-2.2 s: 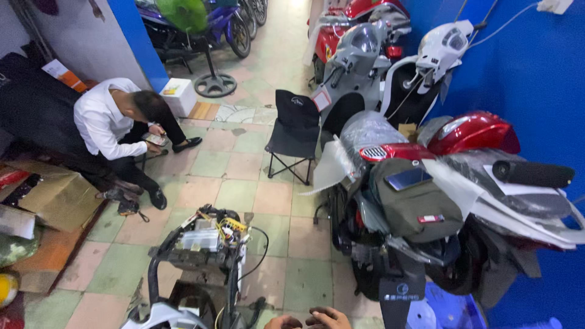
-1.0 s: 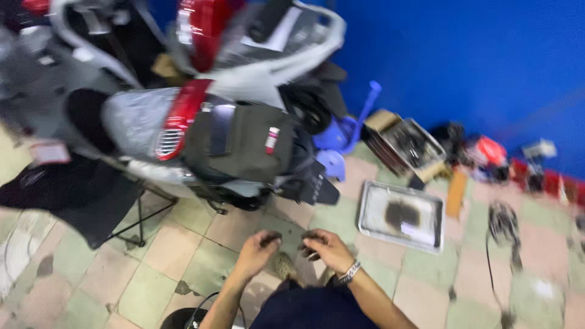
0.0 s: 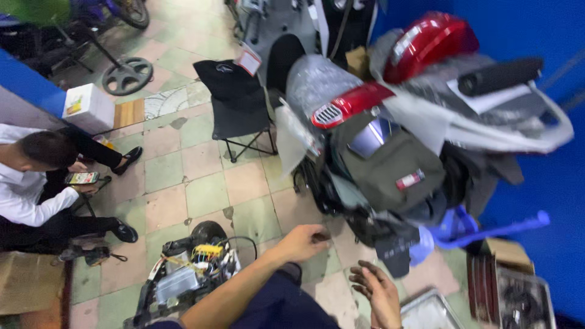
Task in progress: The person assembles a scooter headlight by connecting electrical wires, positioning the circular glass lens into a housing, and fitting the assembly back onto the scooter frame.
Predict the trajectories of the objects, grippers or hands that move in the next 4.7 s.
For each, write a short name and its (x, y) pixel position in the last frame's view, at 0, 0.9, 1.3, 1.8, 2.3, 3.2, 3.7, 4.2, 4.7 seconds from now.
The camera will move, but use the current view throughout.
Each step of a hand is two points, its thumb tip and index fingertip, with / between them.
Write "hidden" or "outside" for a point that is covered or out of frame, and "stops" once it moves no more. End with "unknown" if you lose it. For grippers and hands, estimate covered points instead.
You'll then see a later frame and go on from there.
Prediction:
left hand: (326, 247)/(327, 238) (211, 133)/(213, 132) (164, 65)/(168, 66) (142, 48)/(145, 52) outside outside outside outside outside
right hand: (367, 271)/(360, 264) (234, 127)/(234, 131) (193, 81)/(195, 86) (141, 28)/(143, 33) outside outside outside outside outside

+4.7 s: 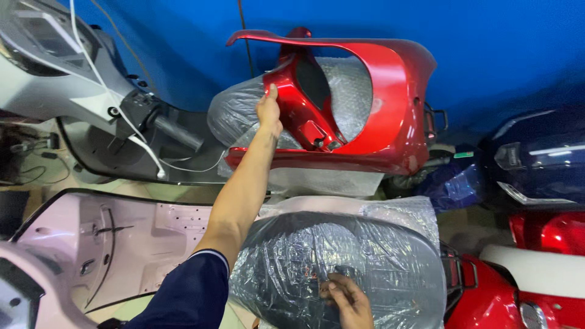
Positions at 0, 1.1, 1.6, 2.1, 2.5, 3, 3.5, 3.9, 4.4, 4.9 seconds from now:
red handlebar cover with speedometer: (303, 99) (271, 100) (262, 152) (356, 232) outside outside outside outside outside outside
left hand: (272, 86)/(276, 90) (235, 72)/(241, 78) (209, 149)/(220, 146) (300, 209)/(311, 207) outside outside outside outside outside outside
right hand: (333, 286)/(330, 276) (321, 158)/(323, 163) (319, 144)/(328, 150) (404, 261)/(383, 244) outside outside outside outside outside outside

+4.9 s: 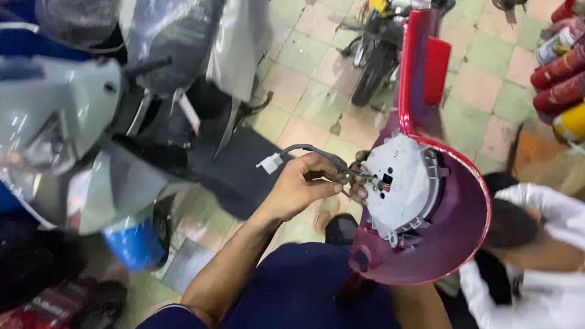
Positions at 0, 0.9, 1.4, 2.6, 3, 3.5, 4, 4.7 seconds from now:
red handlebar cover with speedometer: (416, 187) outside outside outside outside outside outside outside
left hand: (338, 192)/(337, 177) outside outside outside outside outside outside outside
right hand: (401, 161)/(362, 159) outside outside outside outside outside outside outside

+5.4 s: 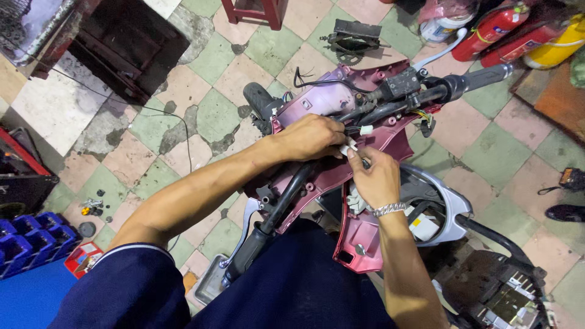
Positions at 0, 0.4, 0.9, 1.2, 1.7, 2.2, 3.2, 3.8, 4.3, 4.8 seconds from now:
red handlebar cover with speedometer: (362, 224) (368, 229) (351, 195) (382, 186) (410, 221) (409, 233) (420, 228) (435, 229) (482, 225) (471, 220)
wiring harness with white connectors: (346, 142) (348, 148) (347, 151) (345, 151) (344, 148) (337, 142) (327, 139) (330, 137) (327, 129) (339, 142)
left hand: (336, 158)/(338, 145) (345, 164)/(358, 147) (347, 167)/(362, 153) (332, 176)/(347, 157) (329, 168)/(337, 159) (343, 145)/(346, 145) (329, 140)/(342, 132) (342, 143)/(335, 140) (335, 139)/(338, 125) (340, 159)/(347, 135)
right hand: (350, 148)/(356, 154) (354, 159)/(359, 155) (374, 192)/(348, 190) (381, 209)/(372, 196) (394, 265)/(406, 236) (385, 285)/(402, 254) (395, 279)/(408, 246) (409, 274)/(421, 242) (446, 248)/(456, 222) (432, 207)/(461, 176)

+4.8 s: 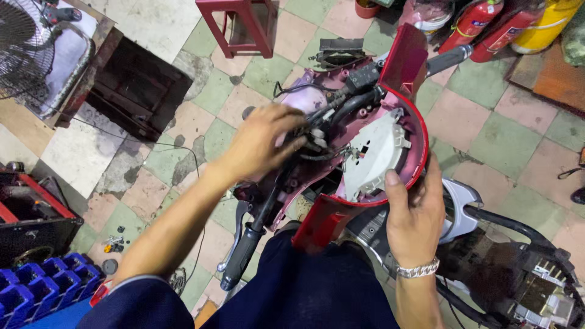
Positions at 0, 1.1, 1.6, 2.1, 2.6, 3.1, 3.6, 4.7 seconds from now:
red handlebar cover with speedometer: (379, 155) (374, 181) (362, 185) (330, 184) stops
wiring harness with white connectors: (313, 135) (327, 140) stops
left hand: (305, 145)/(308, 122) (342, 216)/(351, 208) (347, 228)/(351, 221) (352, 270)/(353, 260) (253, 319)/(250, 310) outside outside outside
right hand: (389, 173)/(416, 142) (367, 200)/(369, 186) (358, 197)/(357, 194) (359, 223)/(347, 224) (273, 279)/(270, 275) outside outside (237, 319)/(237, 314)

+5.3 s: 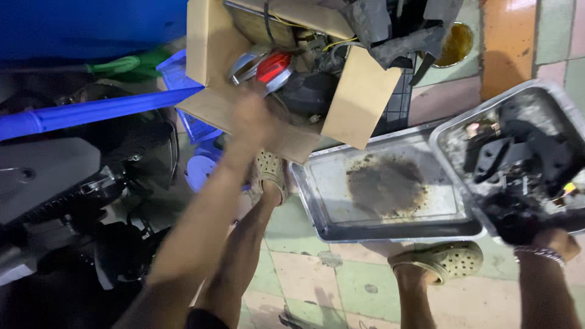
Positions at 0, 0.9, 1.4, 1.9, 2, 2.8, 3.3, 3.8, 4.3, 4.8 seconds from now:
metal tray of black parts: (516, 163) (539, 107) (539, 107) (539, 107) (539, 107) hidden hidden hidden hidden hidden
round headlight with cable: (304, 91) (278, 84) outside hidden hidden hidden hidden outside outside outside
left hand: (273, 113)/(266, 97) (253, 116)/(261, 52) outside/(192, 301) unknown
right hand: (561, 203)/(549, 206) (493, 221)/(499, 214) outside unknown

